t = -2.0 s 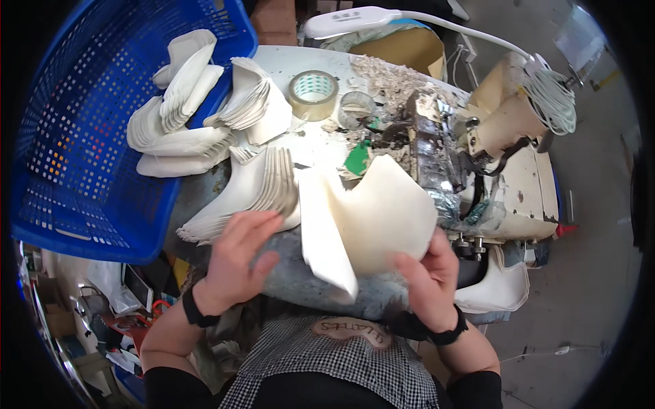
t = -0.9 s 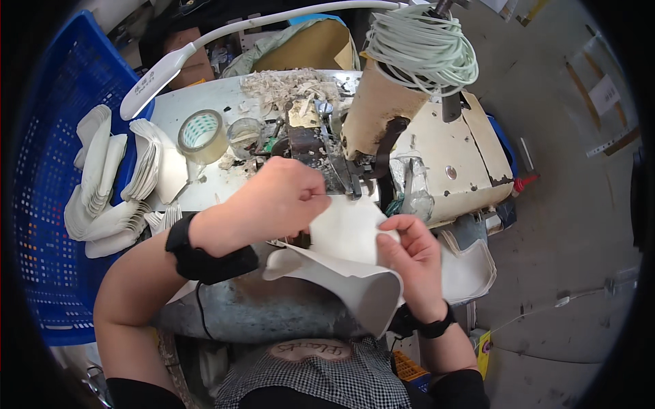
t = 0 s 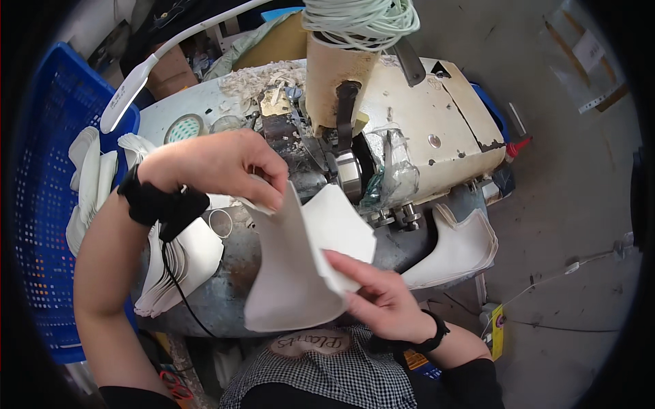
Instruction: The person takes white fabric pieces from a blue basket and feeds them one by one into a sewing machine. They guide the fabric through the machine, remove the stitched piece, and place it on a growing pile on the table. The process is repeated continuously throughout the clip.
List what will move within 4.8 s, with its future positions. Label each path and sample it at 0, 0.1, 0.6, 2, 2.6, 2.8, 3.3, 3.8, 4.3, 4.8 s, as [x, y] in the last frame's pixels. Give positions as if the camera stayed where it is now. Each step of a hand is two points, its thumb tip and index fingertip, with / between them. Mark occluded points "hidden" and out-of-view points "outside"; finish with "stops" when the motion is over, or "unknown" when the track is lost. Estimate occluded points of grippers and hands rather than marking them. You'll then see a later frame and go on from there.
white fabric piece: [307, 256] [283, 247] [308, 217] [353, 258] [341, 249] [355, 245] [332, 246] [279, 229] [318, 215] [382, 191]
left hand: [266, 207]/[276, 200] [261, 195]/[269, 188] [297, 164]/[299, 158] [334, 232]/[340, 251] [323, 199]/[319, 228] [343, 201]/[333, 233] [293, 224]/[298, 211] [276, 174]/[271, 165] [316, 168]/[311, 158] [315, 179]/[307, 192]
right hand: [336, 297]/[322, 252] [310, 304]/[300, 241] [323, 280]/[321, 220] [409, 290]/[394, 270] [369, 269]/[363, 247] [384, 264]/[379, 242] [359, 321]/[348, 294] [277, 354]/[266, 266] [313, 330]/[314, 244] [416, 225]/[406, 198]

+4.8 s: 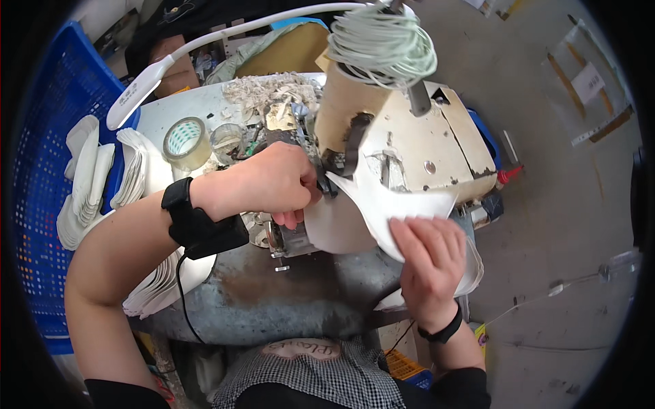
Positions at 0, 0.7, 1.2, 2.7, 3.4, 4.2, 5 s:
white fabric piece: [377, 213] [357, 290] [323, 274] [437, 283] hidden hidden hidden
white fabric piece: hidden hidden hidden hidden hidden [195, 276] [295, 274]
left hand: [313, 196]/[303, 208] [303, 258]/[296, 277] [282, 224]/[267, 247] [401, 304]/[435, 270] [329, 296]/[337, 271] [183, 295]/[178, 290] [287, 232]/[282, 232]
right hand: [407, 246]/[399, 221] [368, 346]/[376, 337] [336, 316]/[347, 309] [437, 288]/[443, 279] [461, 304]/[466, 299] [258, 334]/[260, 297] [338, 274]/[335, 259]

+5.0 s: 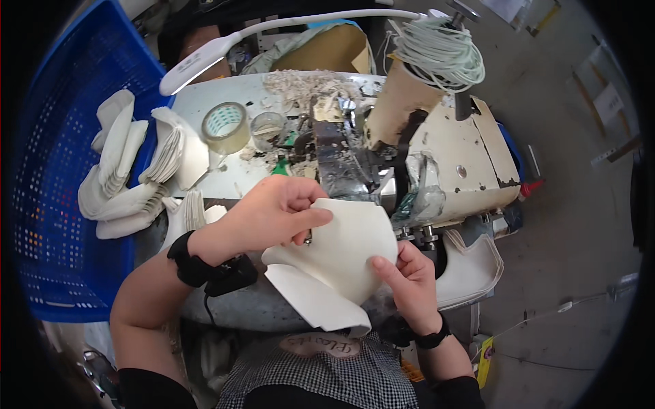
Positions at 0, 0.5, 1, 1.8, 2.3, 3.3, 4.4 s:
white fabric piece: [333, 261] [346, 244] [410, 232] [332, 245] [319, 216] [404, 220] [356, 262]
left hand: [331, 218]/[324, 219] [335, 191]/[325, 199] [372, 207]/[356, 205] [327, 198]/[318, 187] [329, 170]/[335, 162] [349, 184]/[337, 179] [369, 227]/[351, 248]
right hand: [373, 264]/[371, 250] [381, 233]/[374, 234] [439, 221]/[439, 214] [345, 278]/[315, 266] [319, 249]/[293, 237] [416, 235]/[415, 215] [393, 286]/[394, 262]

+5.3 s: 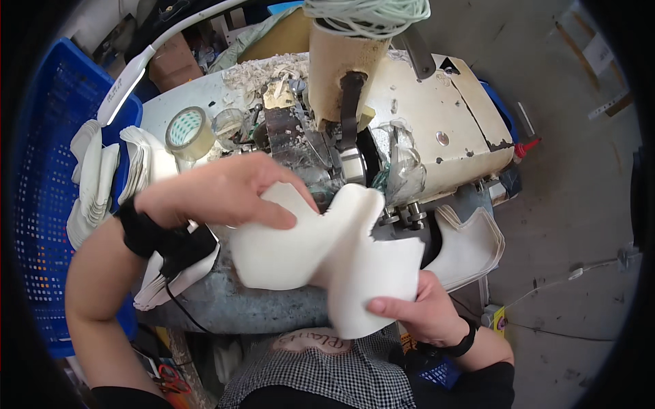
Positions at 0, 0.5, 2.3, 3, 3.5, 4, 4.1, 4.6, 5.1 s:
white fabric piece: [330, 256] [277, 226] [353, 269] [386, 234] [544, 264] [512, 279] [502, 278] [472, 258] hidden
left hand: [296, 230]/[310, 212] [277, 174]/[273, 176] [297, 235]/[299, 252] [332, 225]/[328, 225] [479, 300]/[484, 268] [436, 300]/[450, 256] [429, 299]/[444, 256] [436, 296]/[463, 259] [401, 302]/[430, 261]
right hand: [371, 304]/[358, 276] [270, 286]/[260, 254] [349, 328]/[378, 333] [396, 277]/[415, 286] [519, 312]/[528, 287] [509, 296]/[507, 280] [499, 294]/[499, 281] [463, 270]/[470, 259] [474, 272]/[483, 264]

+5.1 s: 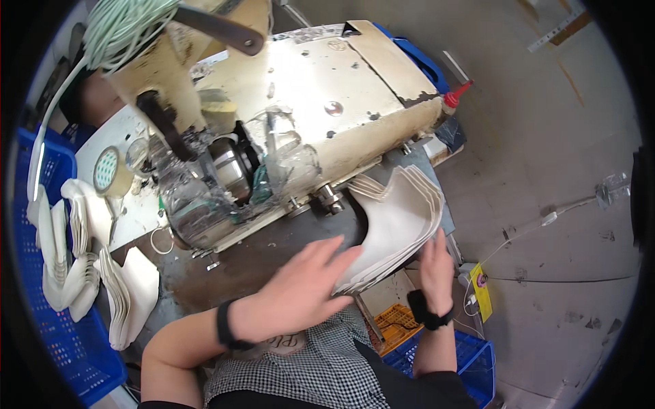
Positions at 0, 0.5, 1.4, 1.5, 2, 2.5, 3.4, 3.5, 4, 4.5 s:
white fabric piece: hidden hidden [142, 276] [141, 272] [159, 309] [233, 279] [228, 246] [235, 241] [281, 239] [224, 258]
left hand: [337, 294]/[356, 247] [139, 322]/[132, 303] [152, 315]/[139, 303] [149, 311]/[138, 303] [105, 312]/[121, 297] [173, 250]/[191, 258] [180, 204]/[179, 220] [190, 199]/[187, 213] [228, 239]/[224, 223] [183, 236]/[179, 232]
right hand: [426, 243]/[435, 232] [216, 332]/[212, 316] [152, 302]/[160, 297] [156, 299]/[165, 293] [188, 307]/[177, 280] [250, 263]/[238, 229] [242, 219]/[244, 218] [251, 213]/[252, 211] [297, 220]/[307, 199] [244, 273]/[232, 273]

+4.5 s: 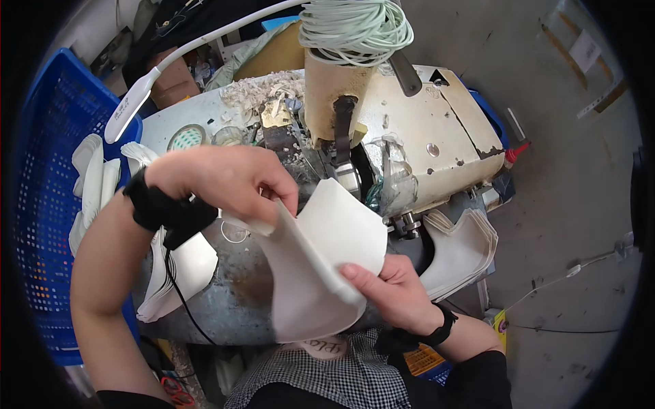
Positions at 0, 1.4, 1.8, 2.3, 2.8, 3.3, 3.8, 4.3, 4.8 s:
white fabric piece: [319, 258] [325, 237] [353, 235] [388, 208] [406, 243] [334, 261] [350, 248] [351, 251] [343, 255]
left hand: [287, 230]/[277, 226] [304, 183]/[301, 173] [305, 185]/[293, 177] [309, 193]/[298, 194] [359, 215]/[370, 276] [334, 226]/[325, 249] [339, 210]/[334, 238] [336, 212]/[335, 231] [304, 249]/[310, 225]
right hand: [345, 272]/[326, 273] [346, 260]/[336, 245] [376, 250]/[371, 227] [406, 194]/[403, 177] [449, 236]/[456, 187] [376, 278]/[377, 256] [386, 263]/[388, 238] [386, 262]/[387, 237] [378, 294]/[374, 271]

